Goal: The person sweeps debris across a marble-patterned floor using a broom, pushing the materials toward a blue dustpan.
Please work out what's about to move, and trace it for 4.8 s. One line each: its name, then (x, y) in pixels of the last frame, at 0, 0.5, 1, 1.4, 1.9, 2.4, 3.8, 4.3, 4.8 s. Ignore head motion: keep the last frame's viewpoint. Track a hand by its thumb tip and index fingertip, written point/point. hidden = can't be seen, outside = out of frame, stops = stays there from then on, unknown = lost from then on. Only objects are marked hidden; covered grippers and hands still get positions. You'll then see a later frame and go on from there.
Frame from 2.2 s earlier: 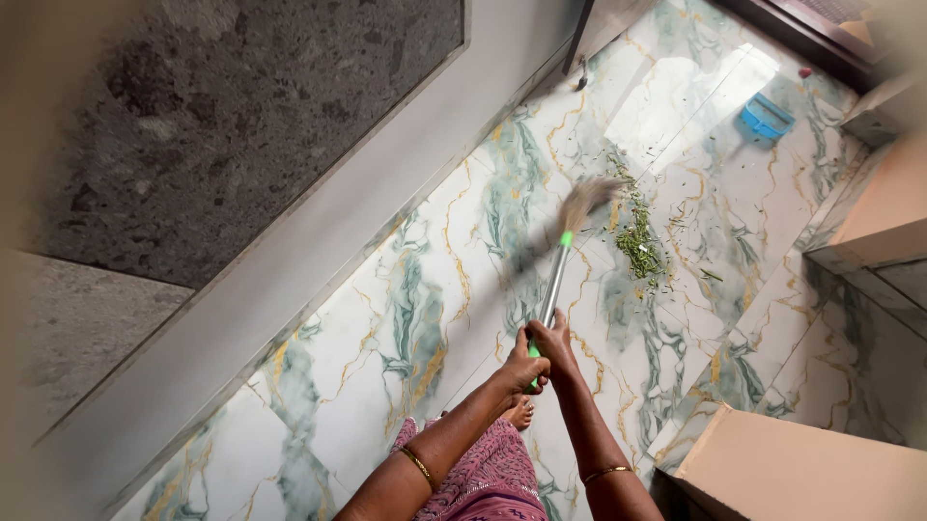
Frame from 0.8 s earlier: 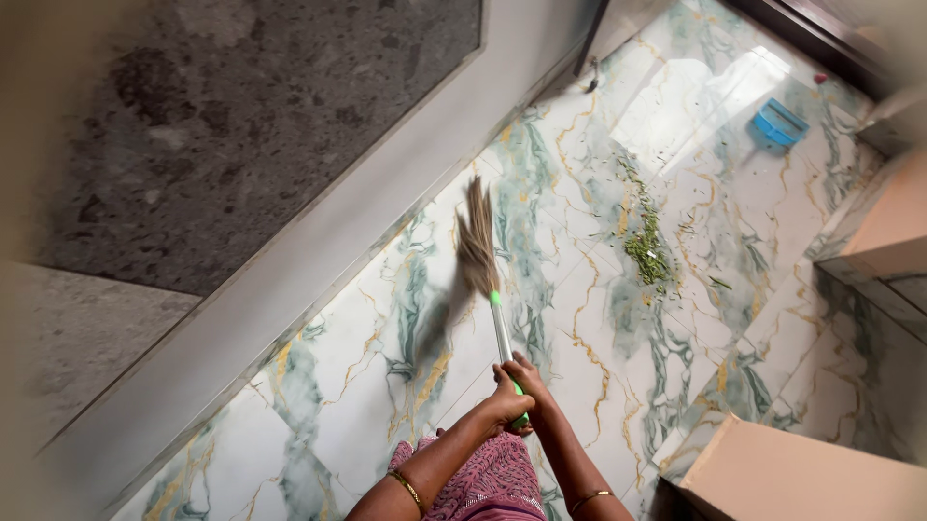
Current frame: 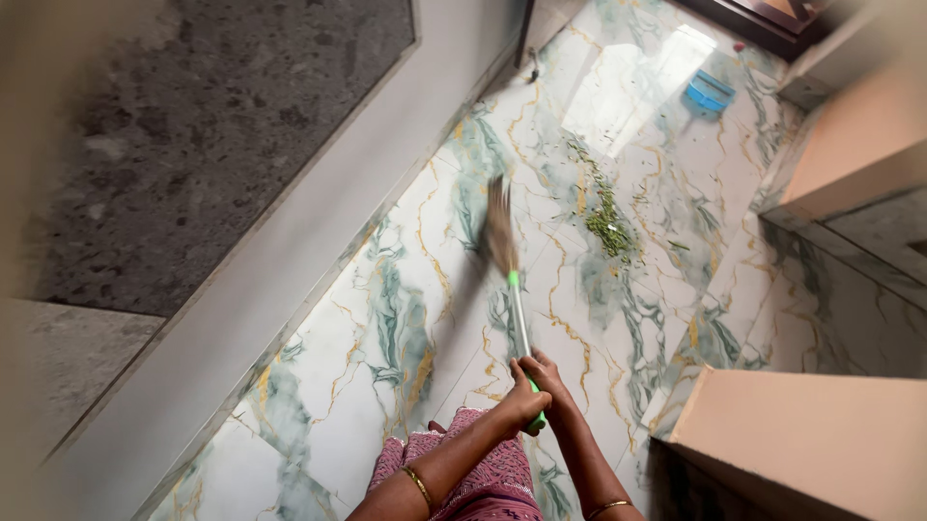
grass broom with silver and green handle: (514, 284) (565, 271) (522, 330) (552, 257) (476, 257) (530, 210) (501, 80) (513, 108) (497, 89)
left hand: (544, 400)/(502, 362) (540, 409)/(510, 364) (542, 421)/(527, 401) (537, 395)/(506, 352) (515, 372)/(474, 346) (531, 319)/(501, 292) (509, 201)/(483, 171) (502, 199)/(480, 177) (513, 170)/(485, 154)
right hand: (518, 355)/(524, 345) (529, 364)/(558, 339) (515, 383)/(526, 373) (522, 350)/(539, 334) (490, 347)/(492, 339) (513, 289)/(516, 286) (496, 177)/(503, 173) (492, 181)/(494, 183) (498, 165)/(496, 160)

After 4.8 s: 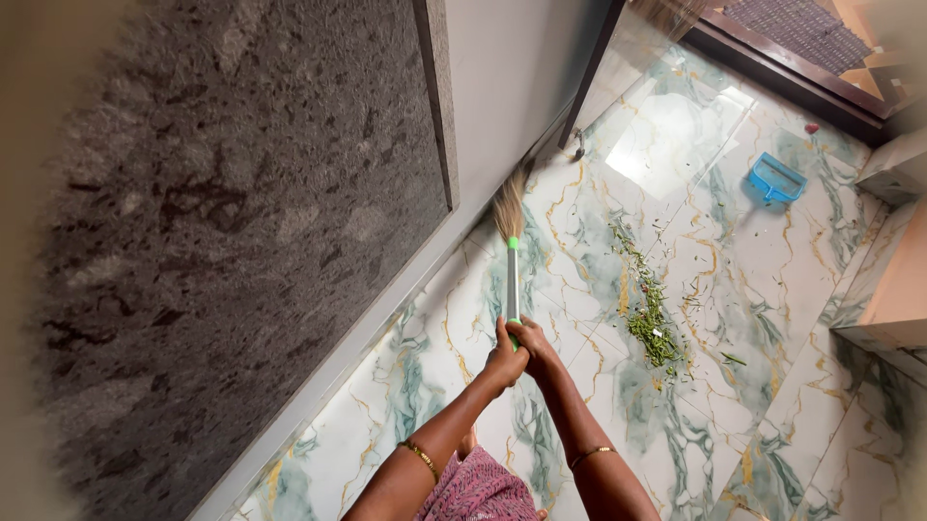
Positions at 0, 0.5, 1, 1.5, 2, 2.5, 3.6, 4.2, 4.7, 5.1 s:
grass broom with silver and green handle: (513, 247) (519, 235) (516, 242) (543, 180) (532, 205) (610, 261) (602, 309) (580, 327) (579, 354) (668, 336)
pile of green leafy debris: (652, 330) (652, 330) (652, 330) (652, 330) (652, 330) (638, 330) (633, 372) (633, 372) (633, 372) (637, 363)
left hand: (524, 346)/(494, 316) (527, 359)/(501, 320) (529, 316)/(500, 293) (531, 257)/(515, 224) (532, 293)/(511, 260) (554, 356)/(546, 312) (547, 448)/(537, 393) (545, 434)/(528, 385) (576, 464)/(556, 412) (593, 445)/(574, 395)
right hand: (507, 335)/(506, 325) (511, 330)/(518, 317) (508, 289)/(505, 294) (521, 234)/(520, 236) (521, 264)/(522, 263) (550, 324)/(561, 318) (545, 411)/(570, 389) (541, 398)/(553, 385) (564, 420)/(565, 408) (592, 410)/(623, 400)

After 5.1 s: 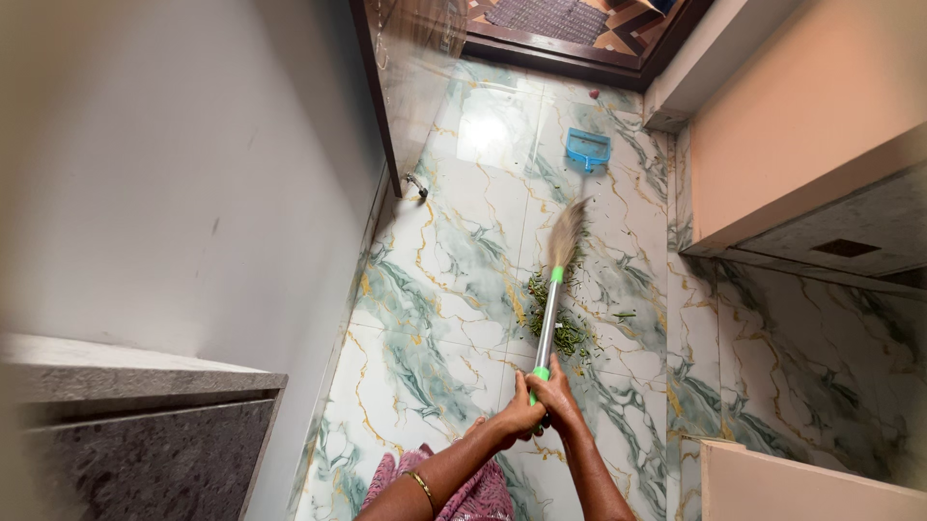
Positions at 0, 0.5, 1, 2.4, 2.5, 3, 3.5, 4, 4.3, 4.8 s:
grass broom with silver and green handle: (556, 281) (539, 223) (532, 185) (488, 116) (484, 111) (514, 136) (498, 91) (498, 72) (486, 61) (504, 42)
left hand: (544, 406)/(513, 373) (563, 360)/(534, 330) (599, 317)/(569, 297) (534, 214)/(515, 215) (540, 217)/(521, 220) (538, 216)/(515, 214) (556, 187)/(545, 188) (547, 142)/(540, 145) (559, 134)/(549, 140) (538, 117)/(521, 122)
right hand: (528, 376)/(554, 354) (538, 328)/(557, 301) (565, 292)/(574, 259) (511, 190)/(519, 175) (515, 187)/(522, 169) (517, 202)/(528, 201) (530, 162)/(536, 148) (527, 126)/(531, 118) (537, 110)/(535, 99) (519, 98)/(527, 95)

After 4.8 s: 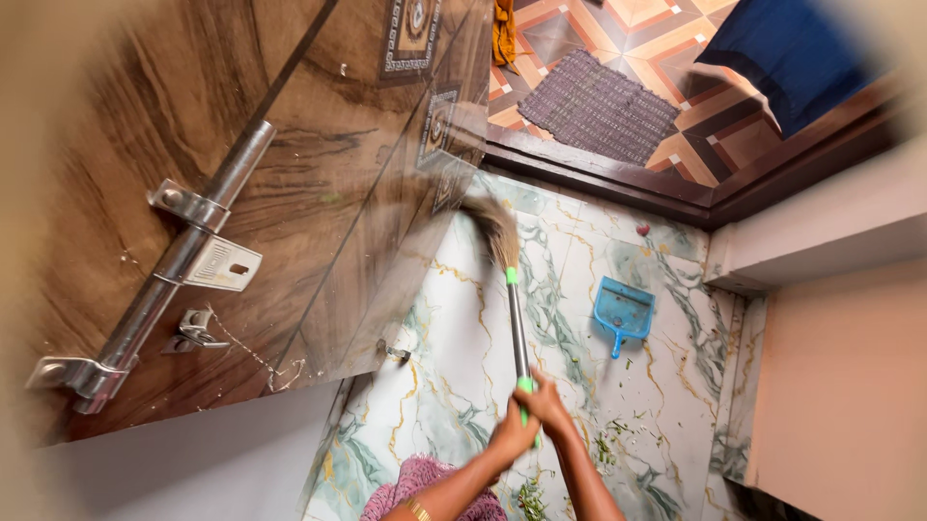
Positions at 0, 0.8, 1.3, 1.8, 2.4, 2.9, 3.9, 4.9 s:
grass broom with silver and green handle: (511, 282) (559, 307) (553, 371) (542, 374) (475, 418) (517, 496) outside outside
left hand: (537, 417)/(516, 399) (509, 442)/(496, 404) (505, 489)/(504, 455) outside/(451, 466) outside/(400, 500) outside outside outside
right hand: (514, 390)/(530, 363) (493, 407)/(508, 391) (495, 442)/(511, 432) (444, 474)/(474, 451) (392, 497)/(434, 483) outside outside outside

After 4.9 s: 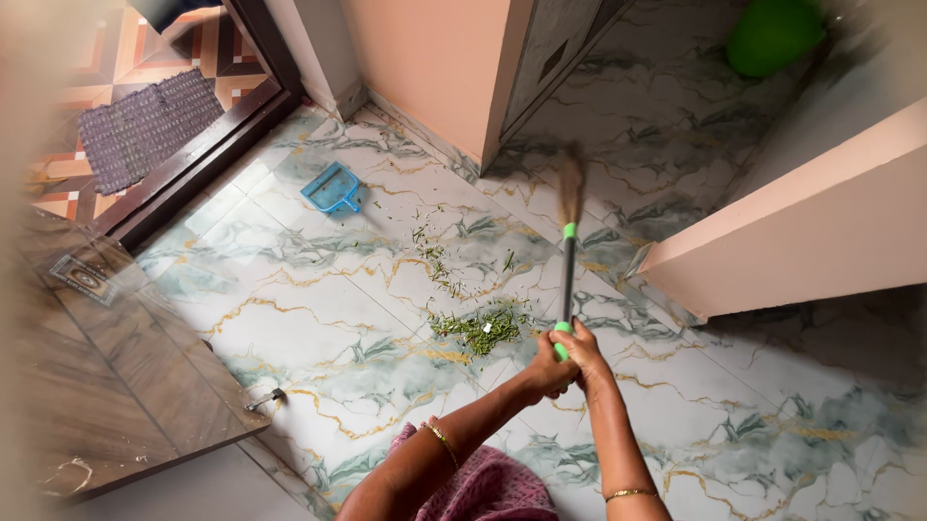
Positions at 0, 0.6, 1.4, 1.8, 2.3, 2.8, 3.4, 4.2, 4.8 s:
grass broom with silver and green handle: (569, 239) (552, 281) (505, 300) (601, 371) (590, 436) (696, 477) (685, 486) outside (637, 507)
pile of green leafy debris: (477, 326) (477, 326) (477, 326) (477, 326) (477, 326) (477, 326) (477, 326) (547, 465) (484, 317)
left hand: (575, 364)/(551, 333) (567, 367)/(546, 352) (580, 414)/(539, 393) (640, 502)/(601, 466) outside outside outside outside outside
right hand: (554, 333)/(558, 319) (542, 338)/(541, 348) (534, 383)/(534, 370) (600, 452)/(603, 440) (607, 509)/(612, 506) outside outside outside outside

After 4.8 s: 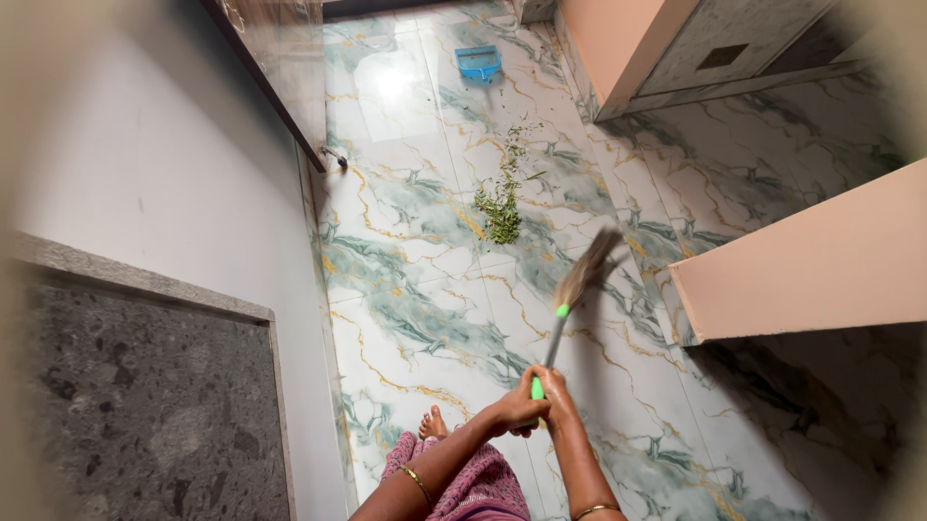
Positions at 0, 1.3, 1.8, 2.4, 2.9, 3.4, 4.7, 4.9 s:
grass broom with silver and green handle: (562, 313) (612, 211) (638, 228) (575, 182) (552, 313) (625, 332) (702, 335) (714, 303)
pile of green leafy debris: (501, 214) (501, 214) (501, 214) (501, 214) (501, 214) (501, 214) (501, 214) (634, 235)
left hand: (544, 406)/(526, 372) (640, 314)/(602, 290) (631, 313)/(609, 282) (644, 307)/(621, 258) (688, 348)/(649, 319) (755, 376)/(707, 346) (850, 399)/(772, 364) (846, 379)/(778, 349)
right hand: (532, 364)/(534, 366) (602, 272)/(603, 278) (612, 271)/(612, 279) (600, 265)/(600, 275) (621, 336)/(609, 323) (679, 369)/(675, 348) (764, 364)/(751, 368) (762, 350)/(749, 326)

